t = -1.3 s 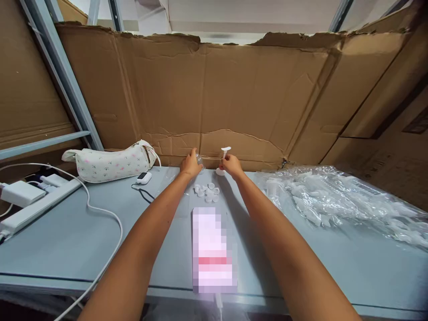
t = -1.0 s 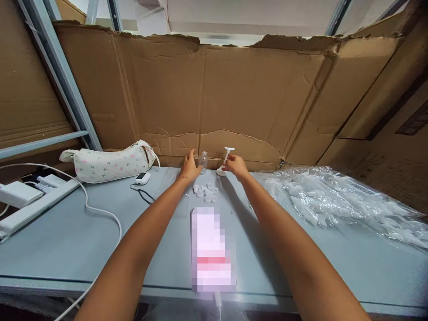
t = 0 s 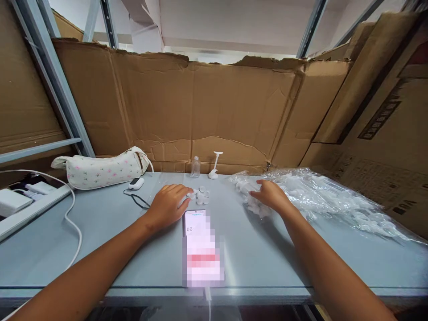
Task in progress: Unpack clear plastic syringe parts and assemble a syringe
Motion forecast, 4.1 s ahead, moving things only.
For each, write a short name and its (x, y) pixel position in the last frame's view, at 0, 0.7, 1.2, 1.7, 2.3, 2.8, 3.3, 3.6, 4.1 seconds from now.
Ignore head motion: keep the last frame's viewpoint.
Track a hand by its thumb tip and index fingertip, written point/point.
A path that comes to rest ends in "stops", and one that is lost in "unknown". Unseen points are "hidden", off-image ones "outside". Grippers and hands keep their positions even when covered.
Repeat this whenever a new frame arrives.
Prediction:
clear plastic bag: (251, 193) (210, 185) (208, 185) (206, 187) (204, 187) (216, 164) (208, 158) (207, 164) (223, 163)
clear syringe with white plunger: hidden hidden hidden hidden hidden (211, 164) (206, 157) (203, 164) (204, 172)
left hand: (189, 199)/(193, 195) (196, 207)/(205, 202) (191, 198)/(196, 182) (191, 188)/(195, 180) (190, 185)/(199, 181) (171, 174)/(179, 168) (173, 178)/(180, 171) (175, 178)/(184, 174) (196, 191)/(194, 177)
right hand: (252, 191)/(255, 182) (234, 188)/(224, 181) (233, 189)/(223, 179) (232, 192)/(221, 184) (230, 193)/(221, 182) (243, 180)/(258, 158) (219, 194)/(222, 172) (208, 177)/(207, 169) (217, 171)/(213, 170)

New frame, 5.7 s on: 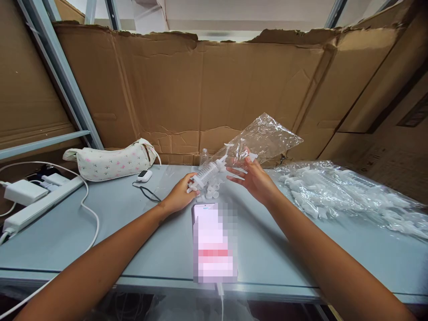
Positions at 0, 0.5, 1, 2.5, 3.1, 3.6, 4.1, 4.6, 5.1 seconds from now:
clear plastic bag: (254, 147) (264, 143) (268, 143) (266, 141) (267, 143) (229, 161) (235, 200) (217, 221) (227, 230)
clear syringe with white plunger: (207, 174) (208, 174) (198, 172) (182, 175) (190, 178) hidden hidden hidden hidden
left hand: (202, 192)/(200, 177) (199, 192)/(199, 176) (190, 183)/(191, 171) (177, 185)/(173, 181) (193, 188)/(188, 177) (193, 175)/(193, 156) (190, 173)/(201, 168) (207, 195)/(201, 161) (204, 187)/(200, 162)
right hand: (245, 156)/(243, 148) (258, 150)/(249, 145) (259, 150)/(255, 148) (257, 153)/(251, 148) (258, 153)/(252, 148) (241, 165)/(231, 158) (230, 180)/(245, 154) (223, 186)/(216, 168) (225, 184)/(219, 167)

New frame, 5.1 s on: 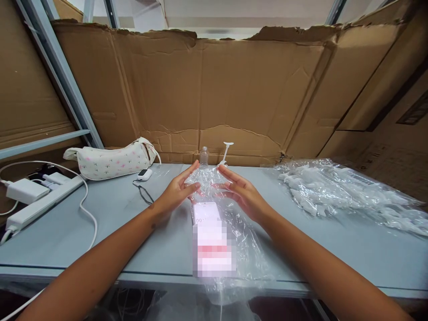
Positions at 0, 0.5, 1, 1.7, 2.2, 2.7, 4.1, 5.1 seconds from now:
clear plastic bag: (226, 227) (229, 237) (241, 246) (252, 260) (248, 259) (255, 262) (261, 244) (222, 235)
left hand: (204, 185)/(199, 160) (202, 188)/(203, 167) (198, 178)/(200, 174) (208, 199)/(200, 206) (212, 199)/(208, 210) (212, 199)/(206, 210) (206, 187)/(193, 199) (205, 186)/(207, 195)
right hand: (224, 182)/(219, 165) (222, 181)/(216, 169) (223, 187)/(213, 173) (215, 193)/(208, 181) (209, 195)/(220, 204) (208, 193)/(220, 201) (230, 174)/(236, 182) (237, 168)/(237, 174)

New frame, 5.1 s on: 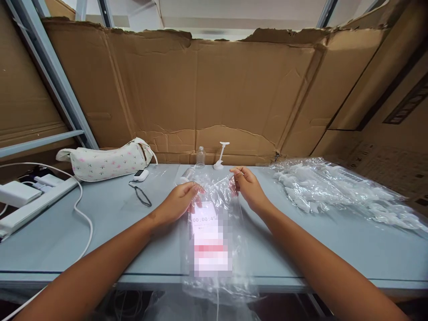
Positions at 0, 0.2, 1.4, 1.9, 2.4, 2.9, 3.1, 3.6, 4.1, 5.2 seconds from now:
clear plastic bag: (218, 234) (210, 222) (209, 188) (204, 176) (208, 165) (207, 157) (206, 153) (216, 147) (208, 149) (206, 145)
left hand: (201, 186)/(203, 195) (196, 181)/(198, 189) (195, 177)/(195, 183) (193, 174)/(193, 181) (197, 183)/(198, 189) (200, 187)/(199, 191) (197, 185)/(196, 188) (195, 179)/(192, 167) (194, 178)/(193, 177) (196, 181)/(192, 171)
right hand: (232, 167)/(233, 173) (229, 169)/(228, 175) (223, 179)/(223, 185) (220, 183)/(219, 190) (224, 176)/(217, 181) (220, 182)/(216, 185) (219, 186)/(212, 186) (221, 182)/(217, 183) (229, 174)/(213, 179) (218, 187)/(214, 185)

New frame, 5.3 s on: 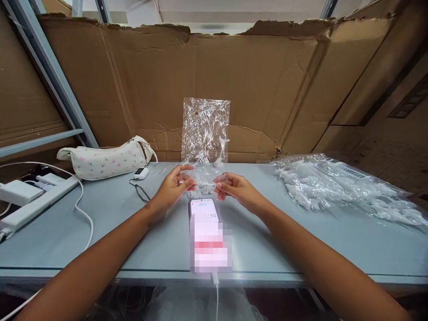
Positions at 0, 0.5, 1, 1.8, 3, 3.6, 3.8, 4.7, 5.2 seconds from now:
clear plastic bag: (205, 143) (213, 125) (210, 137) (218, 137) (164, 161) (162, 184) (160, 182) (156, 180) (156, 180)
left hand: (197, 179)/(194, 170) (195, 176)/(191, 168) (194, 181)/(193, 172) (195, 180)/(193, 170) (148, 172)/(152, 155) (160, 181)/(159, 176) (164, 183)/(161, 179) (191, 190)/(188, 175) (186, 182)/(186, 168)

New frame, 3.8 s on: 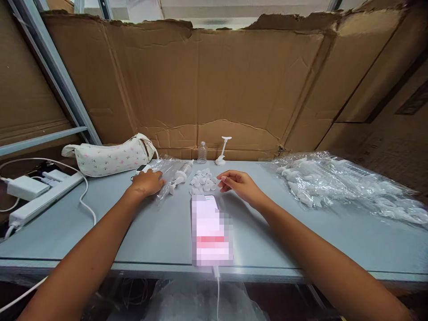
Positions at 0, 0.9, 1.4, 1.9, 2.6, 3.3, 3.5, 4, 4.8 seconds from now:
clear syringe with white plunger: (179, 176) (189, 174) (183, 172) (210, 173) (223, 172) (220, 179) (221, 176) stops
left hand: (166, 180)/(162, 176) (193, 187)/(189, 172) (188, 179)/(187, 165) (200, 197)/(211, 196) (200, 188)/(199, 180) (200, 193)/(196, 192) (202, 191)/(196, 199) (201, 188)/(199, 180) (198, 175)/(194, 196)
right hand: (218, 177)/(218, 180) (218, 178)/(217, 182) (218, 179)/(217, 183) (217, 187)/(212, 165) (227, 171)/(221, 169) (222, 171)/(219, 180) (222, 174)/(220, 179) (224, 171)/(221, 174) (224, 172)/(219, 175)

